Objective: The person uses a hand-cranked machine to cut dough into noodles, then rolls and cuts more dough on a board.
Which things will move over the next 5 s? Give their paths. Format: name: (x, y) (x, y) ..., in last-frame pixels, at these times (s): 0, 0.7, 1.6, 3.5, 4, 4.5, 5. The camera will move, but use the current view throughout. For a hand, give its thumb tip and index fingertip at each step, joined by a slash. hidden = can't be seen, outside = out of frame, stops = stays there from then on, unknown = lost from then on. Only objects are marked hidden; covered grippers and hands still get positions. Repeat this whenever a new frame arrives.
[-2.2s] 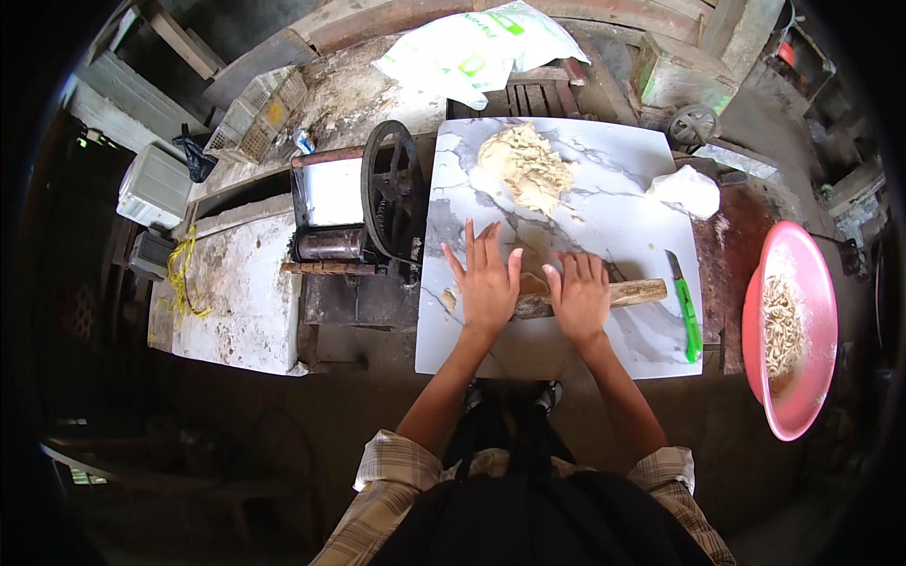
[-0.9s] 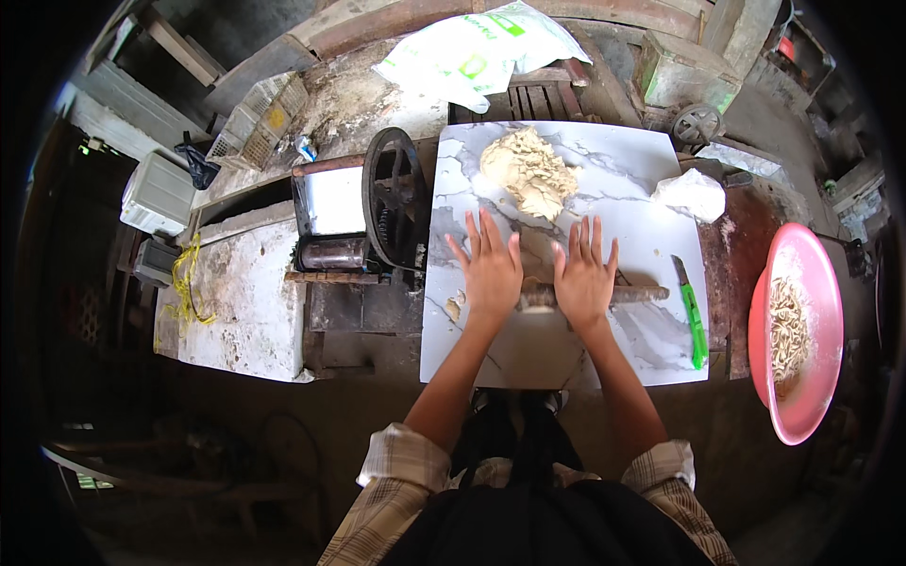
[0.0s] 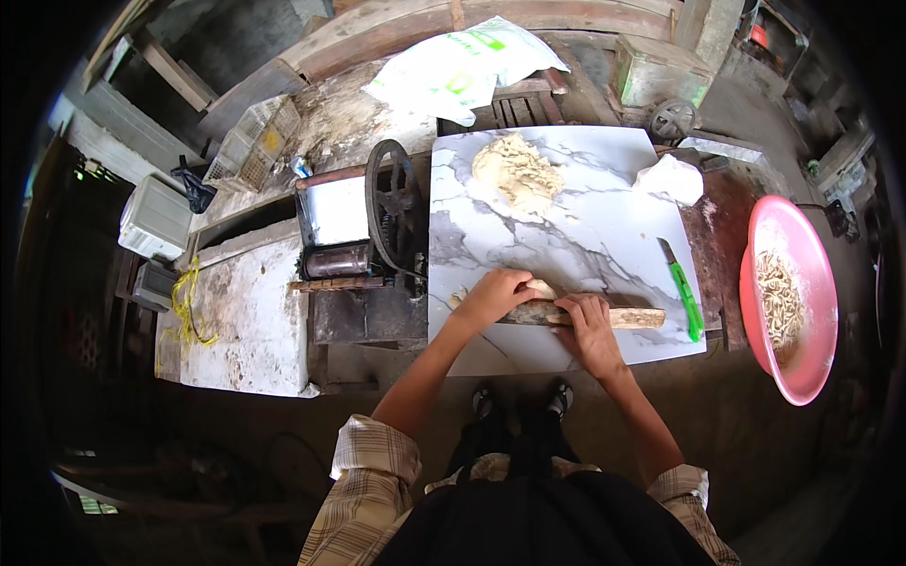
wooden rolling pin: (569, 314) (566, 299) (561, 276) (563, 319) (551, 288) stops
left hand: (538, 292)/(525, 286) (501, 253)/(489, 238) (497, 245)/(461, 226) (510, 328)/(509, 311) (495, 267)/(496, 251) (493, 277)/(488, 261) (495, 265)/(490, 272)
right hand: (559, 331)/(561, 299) (563, 314)/(558, 284) (553, 257)/(557, 227) (566, 332)/(557, 306) (540, 255)/(552, 259) (542, 266)/(558, 268) (545, 258)/(558, 259)

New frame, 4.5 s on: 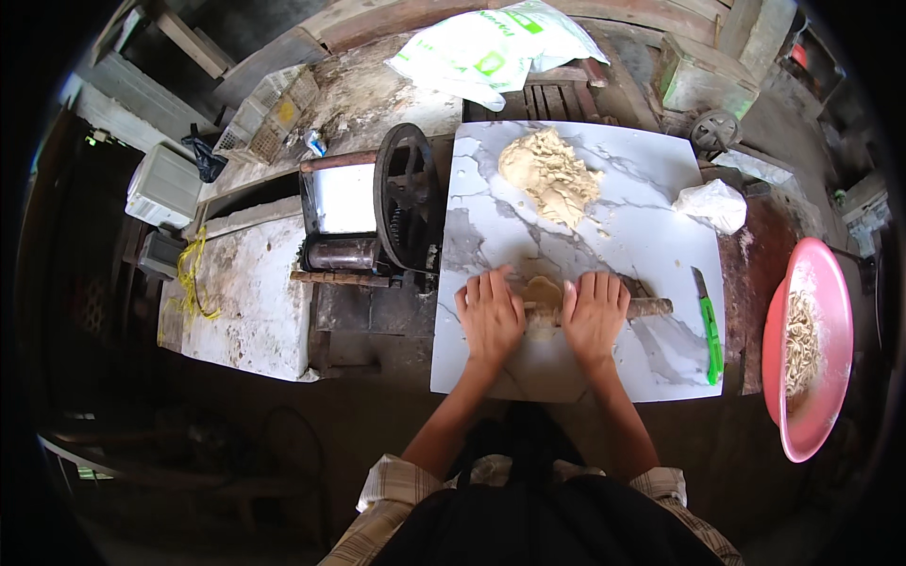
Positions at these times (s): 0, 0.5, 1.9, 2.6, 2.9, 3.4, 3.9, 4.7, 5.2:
wooden rolling pin: (573, 311) (570, 305) (598, 289) (593, 315) (597, 282) (594, 279) (593, 282) (591, 317) (589, 310)
left hand: (511, 289)/(507, 271) (514, 277)/(508, 283) (518, 217)/(485, 189) (509, 283)/(482, 245) (512, 228)/(483, 192) (509, 231)/(477, 200) (507, 231)/(478, 200) (515, 299)/(499, 264) (516, 292)/(506, 259)
right hand: (567, 284)/(584, 288) (571, 275)/(584, 277) (582, 234)/(603, 201) (565, 295)/(578, 267) (582, 230)/(602, 199) (571, 238)/(587, 213) (570, 242)/(582, 223) (558, 313)/(572, 282) (551, 308)/(570, 273)

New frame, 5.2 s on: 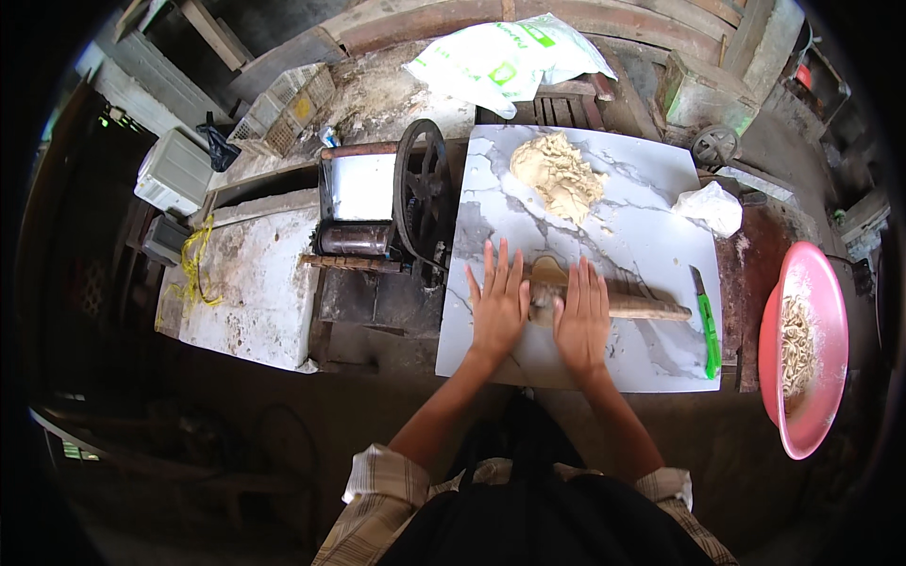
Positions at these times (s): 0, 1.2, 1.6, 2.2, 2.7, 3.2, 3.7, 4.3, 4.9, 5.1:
wooden rolling pin: (595, 301) (590, 322) (586, 309) (587, 314) (580, 338) (590, 319) (572, 333) (572, 336) (555, 352) (567, 339)
left hand: (525, 282)/(517, 250) (521, 311)/(503, 269) (527, 284)/(502, 240) (516, 275)/(493, 237) (520, 291)/(526, 280) (572, 240)/(572, 232) (562, 268)/(559, 256) (563, 268)/(561, 254) (528, 298)/(528, 294) (538, 274)/(536, 270)
right hand: (558, 299)/(577, 265) (574, 319)/(581, 287) (573, 289)/(591, 255) (551, 303)/(570, 271) (564, 349)/(579, 320) (592, 293)/(625, 277) (588, 316)/(609, 303) (587, 313)/(610, 303) (530, 348)/(566, 333) (543, 337)/(573, 322)

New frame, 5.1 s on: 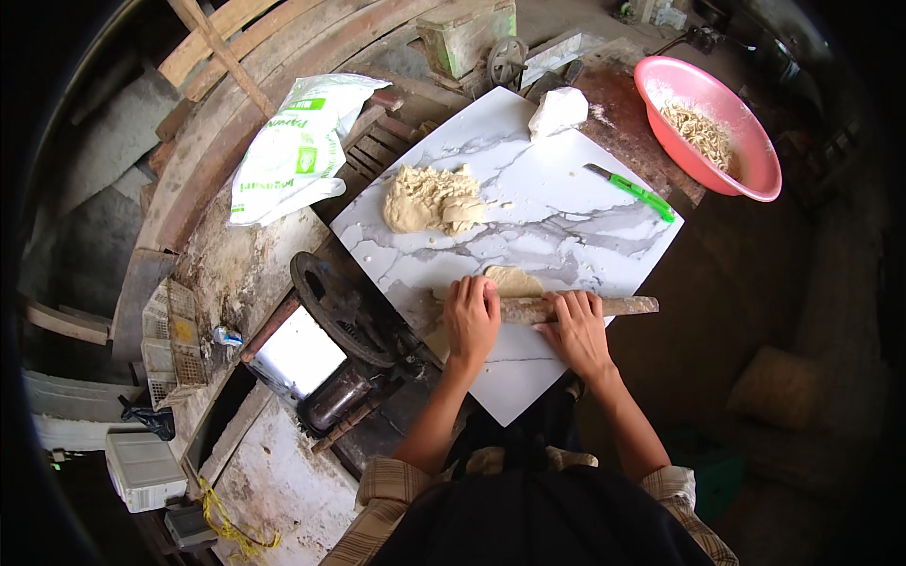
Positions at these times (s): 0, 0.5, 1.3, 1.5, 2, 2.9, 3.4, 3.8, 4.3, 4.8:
wooden rolling pin: (558, 308) (554, 283) (551, 271) (562, 292) (559, 287) (551, 285) (534, 287) (536, 283) (523, 273) (518, 272)
left hand: (491, 289)/(487, 288) (486, 233)/(476, 232) (483, 243)/(484, 272) (495, 279)/(494, 299) (494, 284)/(495, 299) (497, 307)/(490, 311) (482, 316)/(466, 308) (482, 317)/(433, 306) (465, 295)/(412, 285) (449, 278)/(402, 273)
right hand: (539, 325)/(549, 294) (540, 242)/(555, 228) (526, 238)/(537, 204) (540, 287)/(540, 254) (547, 287)/(541, 254) (555, 296)/(537, 273) (515, 277)/(509, 257) (517, 264)/(506, 238) (511, 245)/(504, 219) (510, 231)/(504, 207)

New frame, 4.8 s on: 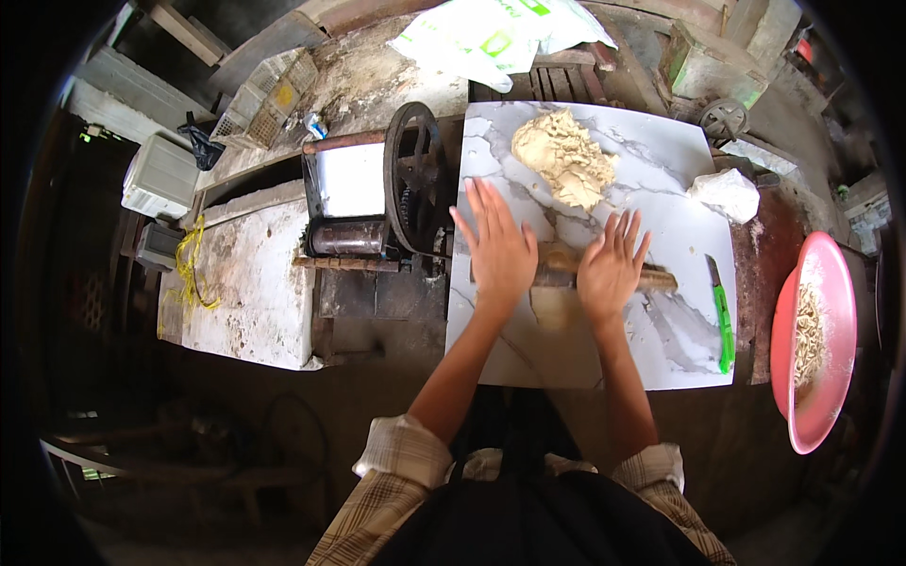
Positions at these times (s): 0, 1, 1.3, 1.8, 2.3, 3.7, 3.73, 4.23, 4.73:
wooden rolling pin: (578, 277) (579, 292) (588, 287) (588, 258) (589, 257) (589, 284) (589, 286) (595, 277) (594, 249)
left hand: (521, 227)/(488, 187) (529, 284)/(528, 271) (541, 263)/(542, 253) (519, 196)/(508, 171) (523, 192)/(486, 163) (543, 255)/(519, 220) (544, 262)/(522, 226) (542, 284)/(536, 252) (536, 195)/(511, 175)
right hand: (603, 241)/(617, 219) (593, 284)/(597, 280) (610, 269)/(614, 269) (599, 219)/(615, 192) (602, 222)/(627, 191) (601, 269)/(613, 244) (598, 274)/(612, 248) (598, 293)/(606, 261) (616, 220)/(627, 206)

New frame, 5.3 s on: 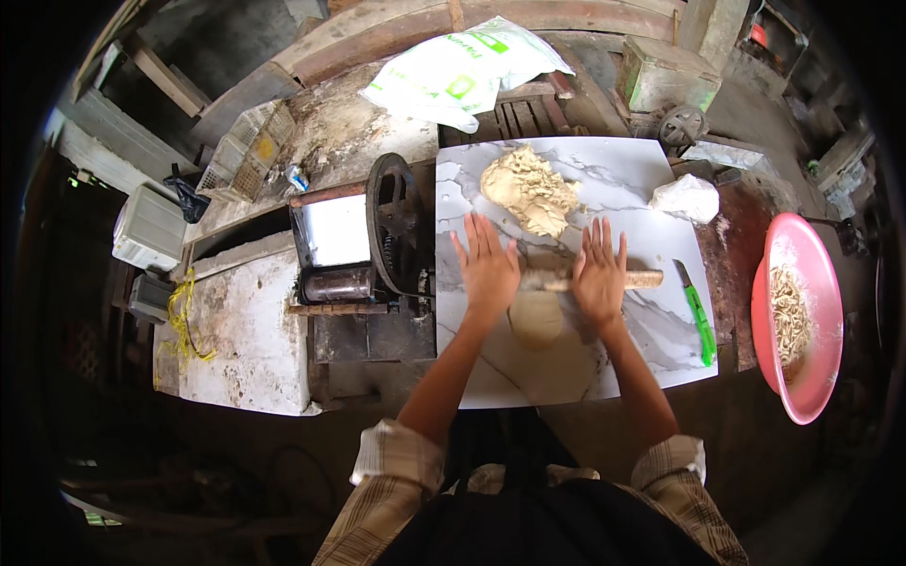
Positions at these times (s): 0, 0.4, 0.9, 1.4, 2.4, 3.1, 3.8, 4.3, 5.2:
wooden rolling pin: (568, 280) (570, 273) (571, 301) (572, 305) (570, 299) (569, 311) (570, 325) (571, 338) (573, 321)
left hand: (515, 246)/(485, 218) (516, 237)/(499, 217) (534, 298)/(531, 277) (537, 268)/(533, 262) (502, 242)/(469, 219) (509, 288)/(488, 259) (526, 328)/(511, 286) (524, 347)/(517, 322) (536, 301)/(503, 270)
right hand: (584, 256)/(592, 230) (581, 248)/(589, 226) (574, 318)/(580, 285) (576, 320)/(580, 290) (565, 262)/(585, 236) (563, 291)/(573, 267) (566, 319)/(573, 294) (574, 352)/(575, 324) (561, 293)/(570, 267)

